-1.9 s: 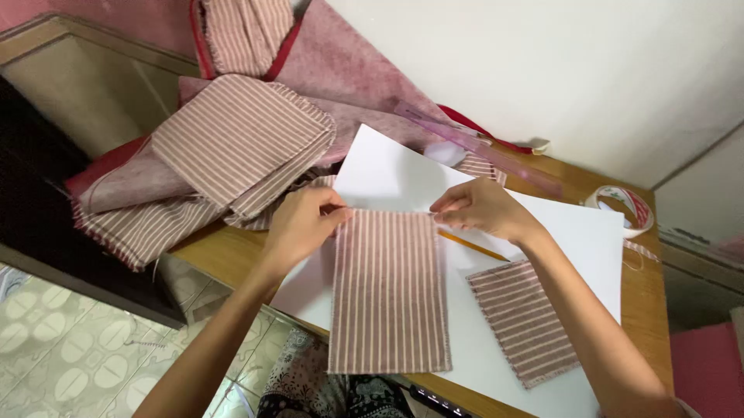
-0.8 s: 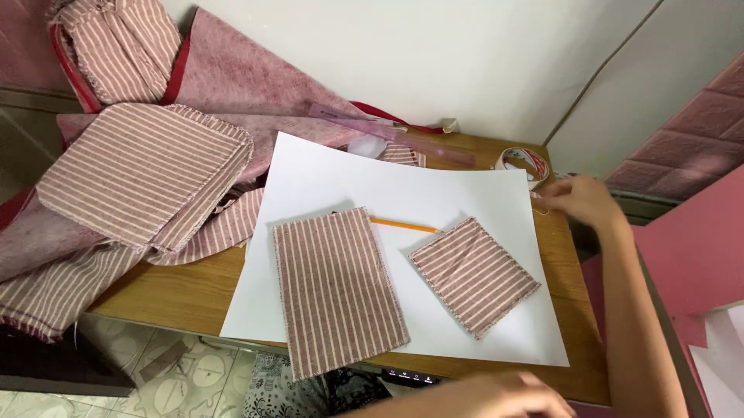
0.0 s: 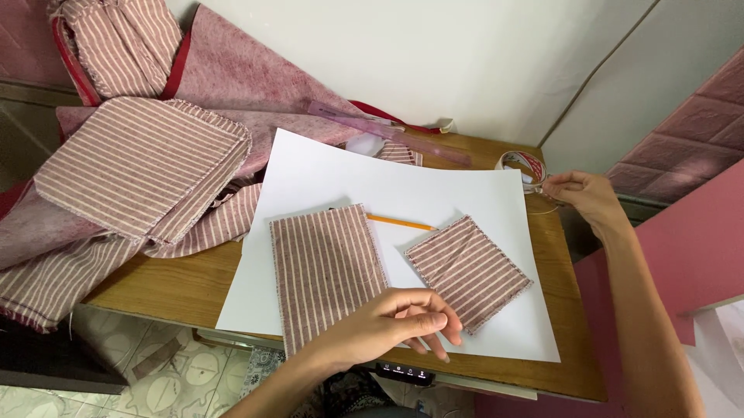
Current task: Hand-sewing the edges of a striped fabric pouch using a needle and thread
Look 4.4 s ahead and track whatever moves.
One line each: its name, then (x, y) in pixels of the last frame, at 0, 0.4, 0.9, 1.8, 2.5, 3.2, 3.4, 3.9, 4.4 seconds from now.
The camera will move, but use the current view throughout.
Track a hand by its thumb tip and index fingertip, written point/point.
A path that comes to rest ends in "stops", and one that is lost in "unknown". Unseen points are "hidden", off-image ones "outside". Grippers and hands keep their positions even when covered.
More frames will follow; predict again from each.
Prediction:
large striped fabric pouch piece: (329, 274) (329, 274) (329, 274) (329, 274) (329, 274) (305, 275) (279, 252) (170, 120) (205, 159)
needle with white thread: (542, 195) (557, 194) (561, 187) (370, 238) (85, 285) (241, 212) (234, 222) (201, 265) (225, 281)
narrow striped fabric scrap: (532, 188) (539, 209) stops
left hand: (446, 324)/(456, 333) (449, 326)/(457, 336) (465, 241)/(492, 239) (236, 165)/(262, 171) (118, 226)/(113, 257) (281, 231)/(241, 240) (263, 215)/(217, 241) (208, 185)/(131, 228) (232, 192)/(155, 232)
right hand: (544, 189)/(548, 184) (550, 175)/(556, 172) (545, 134)/(550, 127) (477, 255)/(468, 253) (339, 247)/(337, 236) (298, 234)/(301, 218) (327, 215)/(330, 207) (332, 167)/(352, 159) (350, 163)/(355, 151)

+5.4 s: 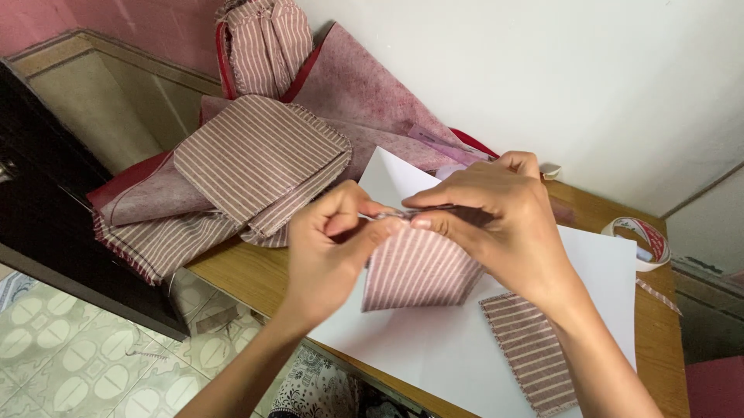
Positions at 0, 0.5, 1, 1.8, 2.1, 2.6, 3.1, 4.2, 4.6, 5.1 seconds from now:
large striped fabric pouch piece: (421, 265) (426, 267) (424, 268) (429, 260) (428, 256) (462, 244) (464, 244) (442, 252) (440, 254) (432, 254)
needle with white thread: (370, 217) hidden hidden hidden (329, 231) (356, 266) (363, 261) (420, 194) (421, 192) (409, 197)
left hand: (394, 225)/(337, 241) (401, 219)/(352, 235) (394, 213)/(343, 222) (358, 201)/(395, 210) (345, 160)/(378, 153) (382, 199)/(386, 198) (367, 276)/(363, 266) (412, 208)/(423, 210) (408, 209)/(425, 194) (404, 206)/(419, 213)
right hand: (414, 220)/(409, 211) (415, 221)/(423, 223) (403, 224)/(408, 222) (421, 205)/(421, 211) (418, 199)/(421, 202) (464, 182)/(460, 170) (467, 174)/(466, 173) (442, 189)/(438, 190) (440, 190)/(438, 186) (426, 195)/(429, 195)

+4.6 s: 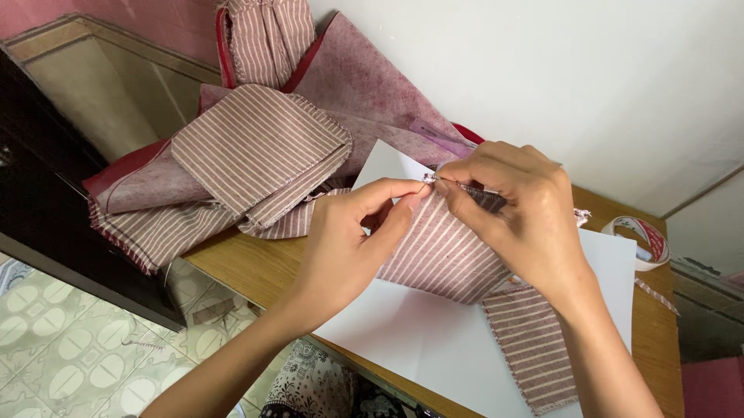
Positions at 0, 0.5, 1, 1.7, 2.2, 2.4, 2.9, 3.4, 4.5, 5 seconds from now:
large striped fabric pouch piece: (442, 250) (435, 250) (423, 253) (421, 252) (424, 253) (425, 254) (424, 256) (426, 258) (419, 257) (412, 269)
needle with white thread: (424, 186) (412, 191) (403, 196) (403, 207) (402, 209) (404, 208) (406, 206) (409, 204) (397, 210) (395, 214)
left hand: (411, 203)/(428, 189) (406, 200)/(421, 208) (395, 199)/(401, 218) (404, 226)/(393, 248) (399, 225)/(415, 212) (399, 223)/(417, 209) (404, 221)/(419, 219) (409, 224)/(422, 213) (391, 219)/(381, 208) (395, 216)/(387, 169)
right hand: (444, 184)/(441, 181) (429, 189)/(433, 190) (423, 191)/(422, 203) (428, 201)/(420, 197) (426, 194)/(432, 199) (429, 192)/(430, 197) (428, 192)/(432, 200) (429, 191)/(431, 199) (463, 197)/(418, 205) (447, 211)/(405, 215)

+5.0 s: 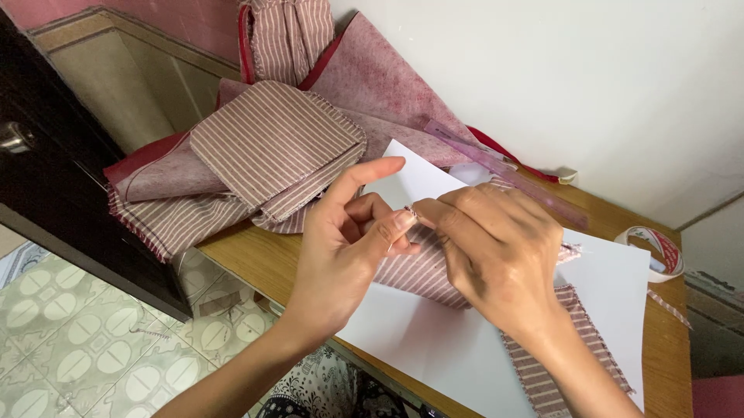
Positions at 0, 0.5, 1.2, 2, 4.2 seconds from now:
large striped fabric pouch piece: (425, 267) (440, 257) (458, 229) (528, 196) (453, 257)
needle with white thread: (412, 211) (419, 209) (486, 139) (583, 98) (375, 117)
left hand: (411, 214)/(404, 167) (417, 229)/(416, 251) (388, 262)/(411, 288) (305, 334)/(311, 362) (373, 11)/(382, 23)
right hand: (463, 211)/(421, 213) (456, 188)/(440, 192) (497, 156)/(486, 163) (591, 111)/(582, 117) (436, 189)/(437, 195)

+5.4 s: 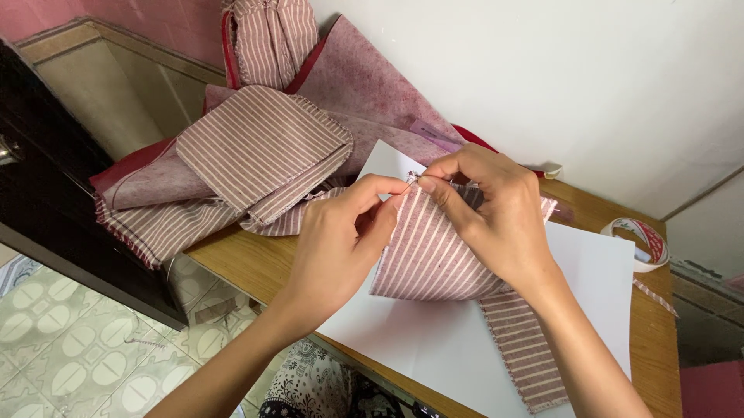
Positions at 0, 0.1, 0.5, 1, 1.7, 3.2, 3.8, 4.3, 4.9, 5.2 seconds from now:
large striped fabric pouch piece: (436, 250) (436, 250) (436, 251) (433, 257) (432, 260) (457, 246) (447, 251) stops
needle with white thread: (410, 185) (410, 185) (410, 184) (403, 179) (405, 197) (316, 185) (327, 180) (410, 179) stops
left hand: (394, 204)/(407, 196) (396, 204)/(406, 196) (395, 202)/(405, 197) (383, 184)/(397, 187) (390, 196)/(402, 202) (210, 145)/(207, 146) (316, 175)/(316, 156) (410, 185)/(405, 193) (394, 201)/(401, 195) (395, 198)/(404, 189)
right hand: (424, 179)/(428, 184) (424, 180)/(428, 183) (423, 181)/(428, 184) (421, 189)/(424, 193) (420, 195)/(425, 201) (449, 157)/(451, 162) (435, 168)/(439, 174) (422, 183)/(426, 185) stops

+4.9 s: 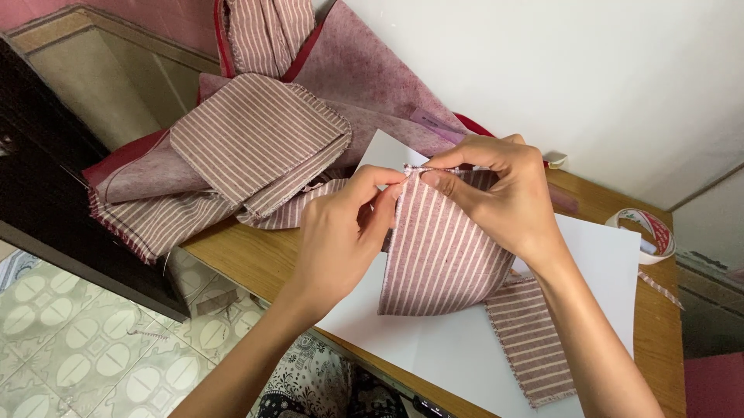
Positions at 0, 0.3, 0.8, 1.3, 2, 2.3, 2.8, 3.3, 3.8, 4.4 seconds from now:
large striped fabric pouch piece: (442, 246) (442, 246) (441, 246) (442, 247) (440, 215) (432, 222) (437, 235) (438, 267) (446, 280) (452, 289)
needle with white thread: (406, 179) (408, 176) (405, 177) (408, 175) (422, 163) (417, 162) (436, 150) (398, 187) (324, 169) (275, 157)
left hand: (393, 193)/(399, 187) (394, 190)/(403, 181) (393, 188)/(398, 191) (396, 188)/(400, 187) (406, 187)/(406, 162) (403, 176)/(404, 173) (427, 170)/(413, 183) (401, 169)/(404, 181) (233, 33)/(251, 50) (159, 25)/(184, 46)
right hand: (421, 174)/(426, 174) (423, 172)/(426, 172) (423, 174)/(423, 170) (421, 175)/(423, 177) (435, 171)/(429, 173) (431, 178)/(429, 171) (456, 172)/(452, 168) (423, 212)/(420, 204) (428, 211)/(423, 210) (431, 221)/(423, 215)

